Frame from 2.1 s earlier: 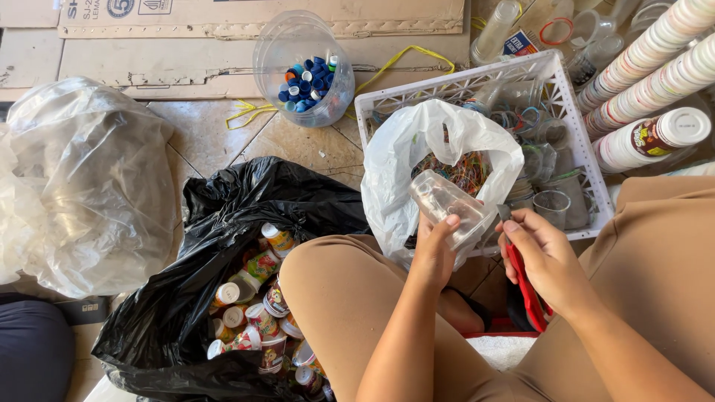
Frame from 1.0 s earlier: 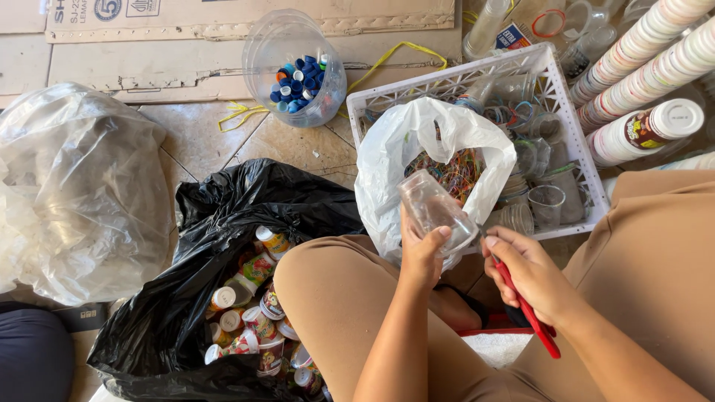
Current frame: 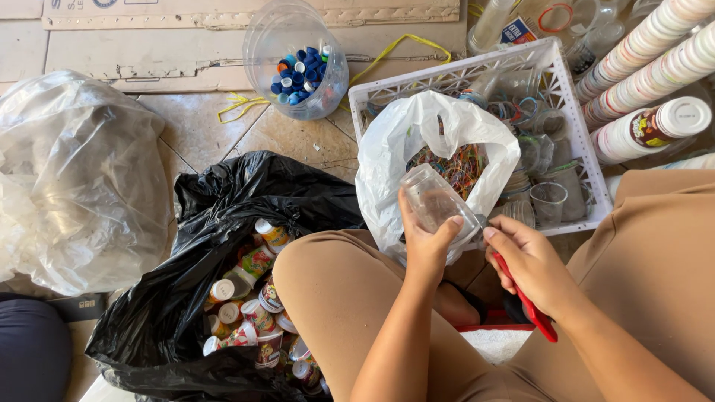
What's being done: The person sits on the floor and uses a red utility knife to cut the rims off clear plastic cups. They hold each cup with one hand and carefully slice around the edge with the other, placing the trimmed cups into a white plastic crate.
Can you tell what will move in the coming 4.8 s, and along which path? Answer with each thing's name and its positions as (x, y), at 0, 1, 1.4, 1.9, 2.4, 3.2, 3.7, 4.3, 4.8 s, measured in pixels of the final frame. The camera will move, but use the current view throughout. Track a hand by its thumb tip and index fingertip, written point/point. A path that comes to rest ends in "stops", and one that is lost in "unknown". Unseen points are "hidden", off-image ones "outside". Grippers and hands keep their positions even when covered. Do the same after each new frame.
left hand: (460, 221)/(409, 180) (455, 215)/(415, 184) (465, 209)/(403, 184) (467, 209)/(398, 186) (471, 211)/(401, 188) (458, 212)/(399, 194) (466, 211)/(421, 186) (466, 210)/(406, 182) (465, 201)/(411, 173)
right hand: (491, 234)/(479, 244) (498, 221)/(487, 231) (495, 223)/(486, 237) (495, 220)/(487, 232) (497, 220)/(488, 232) (490, 224)/(482, 237) (491, 220)/(484, 233) (485, 222)/(479, 235) (484, 223)/(477, 234)

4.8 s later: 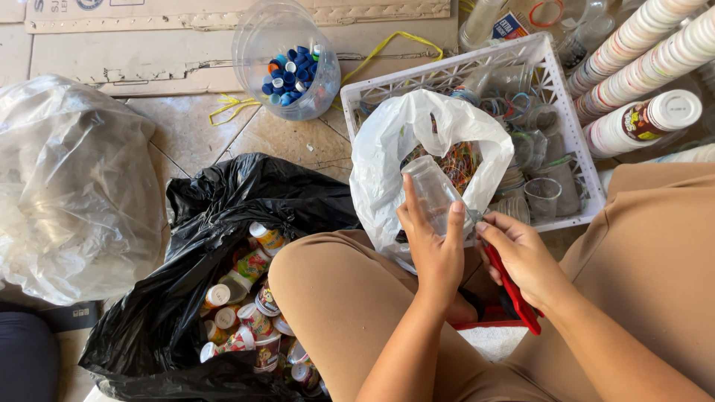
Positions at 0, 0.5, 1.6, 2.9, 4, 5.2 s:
red utility knife: (507, 281) (501, 281) (521, 256) outside (551, 253) (509, 265)
clear plastic cup: (438, 198) (435, 199) (455, 205) hidden hidden hidden
clear plastic cup: hidden hidden hidden hidden (482, 201) (451, 225)
left hand: (461, 204)/(406, 175) (457, 205)/(401, 178) (465, 242)/(407, 186) (465, 262)/(461, 230) (471, 242)/(468, 240) (426, 216)/(445, 223)
right hand: (482, 225)/(474, 236) (473, 214)/(469, 240) (477, 202)/(484, 171) outside (514, 237)/(513, 213) (476, 243)/(481, 232)

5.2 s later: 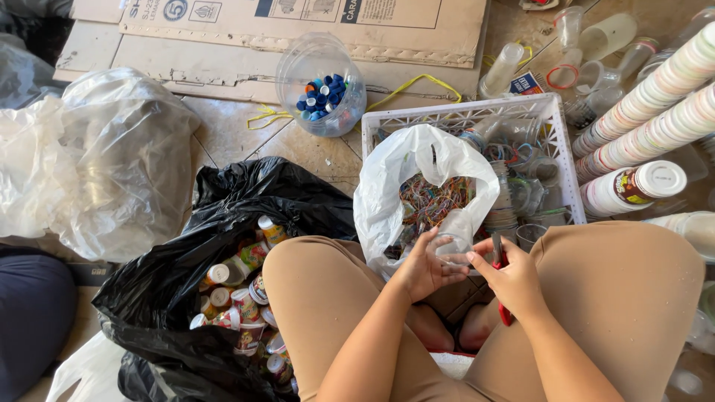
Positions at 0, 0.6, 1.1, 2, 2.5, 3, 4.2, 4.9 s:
red utility knife: (500, 279) (474, 300) (477, 304) (480, 302) (477, 303) (474, 309) (479, 304) (469, 306)
clear plastic cup: (454, 239) (438, 228) (437, 222) (430, 225) (428, 227) (427, 230) (433, 230) (427, 227)
left hand: (431, 225)/(449, 238) (411, 225)/(430, 225) (428, 237)/(414, 217) (444, 247)/(411, 216) (441, 244)/(407, 217) (439, 244)/(405, 218) (440, 242)/(406, 218) (442, 240)/(398, 213)
right hand: (472, 254)/(479, 246) (467, 248)/(459, 252) (467, 247)/(457, 256) (473, 246)/(462, 256) (465, 251)/(460, 259) (459, 253)/(454, 262) (467, 248)/(460, 256) (459, 252)/(454, 261)

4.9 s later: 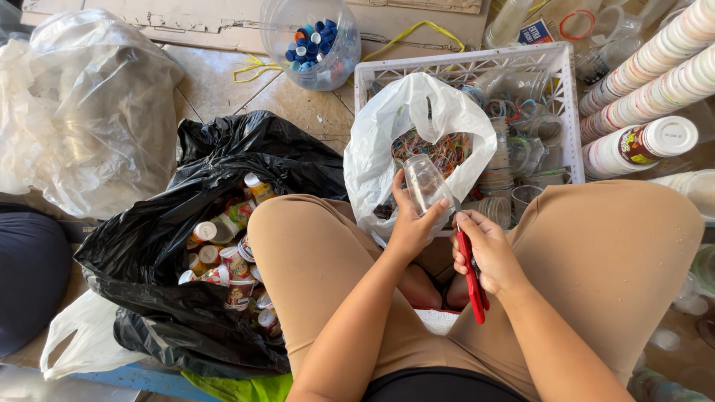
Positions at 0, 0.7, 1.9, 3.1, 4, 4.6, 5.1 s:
red utility knife: (469, 268) (470, 265) (470, 266) (467, 217) (450, 195) (464, 208) (475, 232)
clear plastic cup: (429, 188) (423, 181) (427, 182) (434, 185) (395, 170) (415, 175) (422, 179)
left hand: (444, 201)/(399, 172) (439, 204)/(404, 163) (452, 201)/(402, 163) (424, 180)/(408, 174) (402, 172)/(375, 161) (391, 161)/(387, 172) (440, 211)/(413, 149)
right hand: (462, 213)/(456, 223) (460, 214)/(454, 222) (457, 213)/(451, 223) (448, 215)/(464, 227) (435, 201)/(446, 207) (431, 189)/(437, 175) (456, 187)/(460, 184)

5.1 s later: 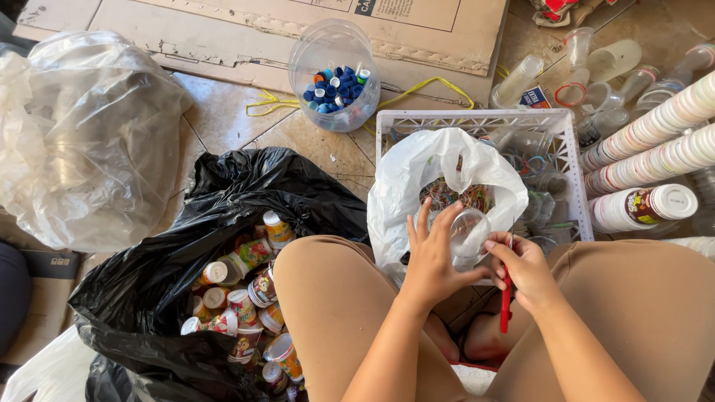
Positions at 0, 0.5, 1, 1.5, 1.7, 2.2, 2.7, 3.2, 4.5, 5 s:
red utility knife: (506, 288) (511, 255) (535, 303) (531, 271) (528, 298) (510, 321) (509, 327) (508, 318) stops
clear plastic cup: (467, 237) (472, 250) (480, 260) (478, 247) (474, 243) (467, 234) (457, 225) (462, 226) stops
left hand: (484, 270)/(459, 207) (481, 276)/(471, 215) (488, 278)/(474, 215) (460, 242)/(487, 252) (451, 235)/(465, 238) (454, 237)/(464, 231) (457, 239)/(441, 220) (466, 245)/(436, 218) (476, 246)/(432, 215) (463, 252)/(439, 218)
right hand: (487, 243)/(488, 240) (504, 253)/(503, 257) (511, 264)/(505, 257) (508, 266)/(509, 261) (523, 257)/(519, 253) (502, 263)/(493, 266) (499, 265)/(488, 271) (498, 260)/(489, 266) (489, 266)/(481, 267) (496, 261)/(490, 264)

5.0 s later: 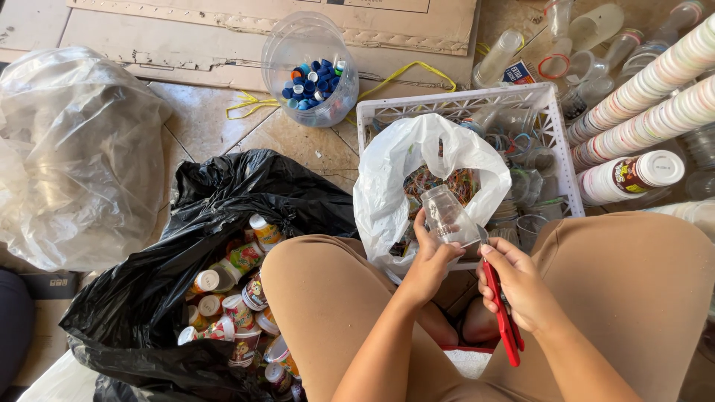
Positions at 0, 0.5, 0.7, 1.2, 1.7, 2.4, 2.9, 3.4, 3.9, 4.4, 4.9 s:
red utility knife: (499, 304) (501, 308) (494, 310) (499, 311) (499, 321) (503, 317) (504, 301) (501, 303) (492, 304) (487, 302) (498, 301)
clear plastic cup: (451, 220) (447, 220) (442, 217) (438, 215) (437, 222) (462, 237) (457, 236) (449, 226) (440, 222) (439, 218) (451, 216)
left hand: (451, 244)/(426, 210) (463, 243)/(431, 211) (462, 240)/(425, 211) (454, 239)/(420, 203) (460, 256)/(418, 201) (481, 280)/(437, 215) (476, 281)/(432, 215) (468, 263)/(423, 207) (464, 255)/(415, 205) (467, 250)/(413, 204) (455, 243)/(433, 207)
right hand: (485, 250)/(480, 254) (487, 252)/(479, 255) (479, 258)/(472, 259) (484, 256)/(479, 260) (477, 266)/(468, 270) (483, 264)/(471, 262) (495, 260)/(487, 255) (487, 266)/(478, 265) (479, 265)/(472, 266) (474, 260)/(465, 261) (488, 254)/(483, 257)

